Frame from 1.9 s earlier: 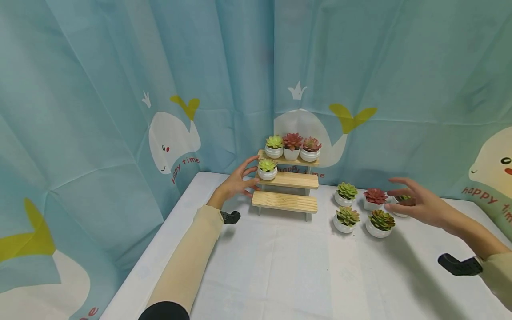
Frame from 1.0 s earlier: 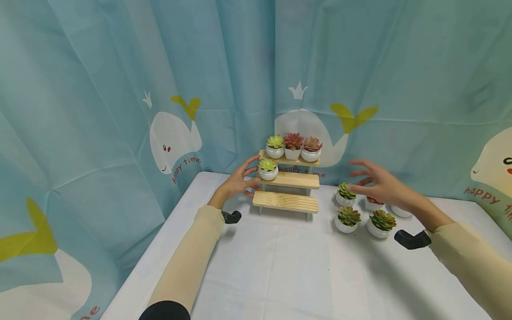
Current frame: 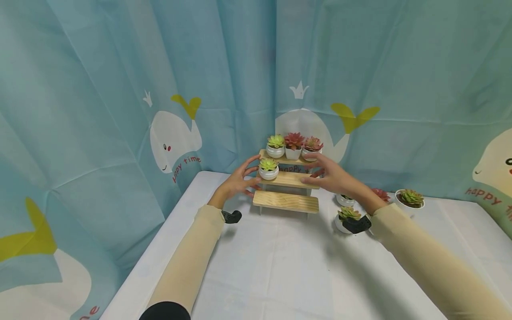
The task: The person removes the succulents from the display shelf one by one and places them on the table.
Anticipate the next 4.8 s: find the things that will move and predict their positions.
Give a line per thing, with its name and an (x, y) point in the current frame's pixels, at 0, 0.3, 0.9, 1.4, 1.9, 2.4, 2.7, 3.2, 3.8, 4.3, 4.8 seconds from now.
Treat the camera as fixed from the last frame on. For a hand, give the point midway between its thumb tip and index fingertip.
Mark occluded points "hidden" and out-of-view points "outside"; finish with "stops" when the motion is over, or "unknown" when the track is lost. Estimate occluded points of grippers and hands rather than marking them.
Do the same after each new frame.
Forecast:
right hand: (302, 168) (295, 167) (287, 166) (276, 168) (271, 170) stops

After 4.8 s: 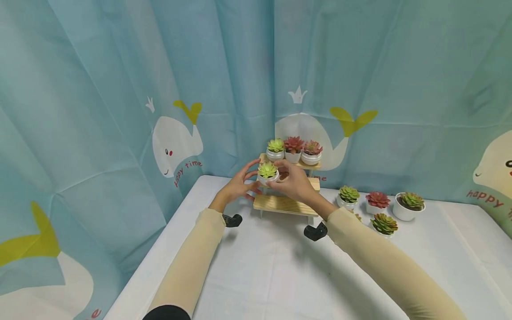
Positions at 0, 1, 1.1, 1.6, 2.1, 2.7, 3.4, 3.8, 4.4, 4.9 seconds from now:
light green succulent in round white pot: (268, 173) (296, 180) (300, 181) (329, 184) (361, 188) (400, 201) (421, 215) (422, 225) (418, 232) (419, 232)
right hand: (269, 174) (297, 181) (302, 181) (332, 186) (366, 190) (406, 203) (426, 218) (429, 228) (426, 232) (426, 234)

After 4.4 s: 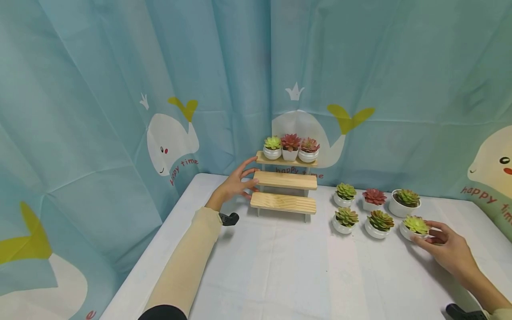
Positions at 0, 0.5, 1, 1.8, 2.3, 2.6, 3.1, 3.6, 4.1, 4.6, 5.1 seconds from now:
right hand: (421, 229) (422, 230) (421, 230) (427, 227) (428, 209) (422, 188) (404, 173) (370, 157) (341, 149) (319, 148) (313, 149)

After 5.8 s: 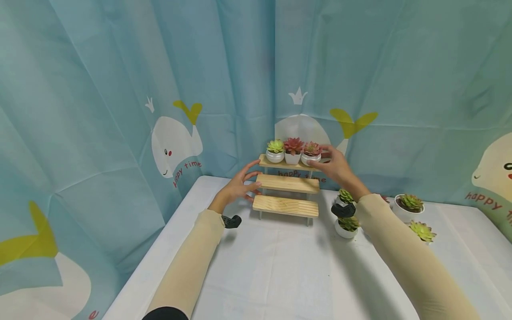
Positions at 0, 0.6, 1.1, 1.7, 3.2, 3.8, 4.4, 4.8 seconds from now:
pink succulent in round white pot: (311, 154) (311, 154) (311, 154) (314, 153) (348, 185) (361, 210) (363, 226) (360, 242)
right hand: (314, 153) (313, 153) (314, 153) (316, 153) (350, 187) (363, 211) (363, 227) (361, 242)

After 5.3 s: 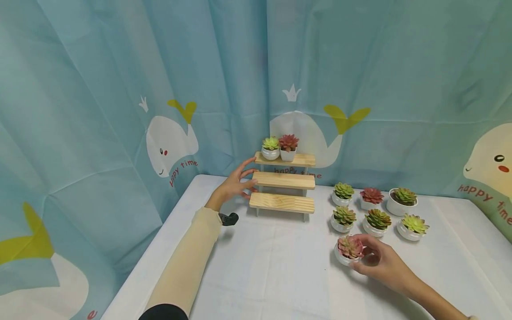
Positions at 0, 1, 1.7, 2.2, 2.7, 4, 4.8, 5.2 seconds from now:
right hand: (352, 251) (350, 254) (350, 255) (354, 245) (359, 223) (324, 165) (303, 150) (297, 146)

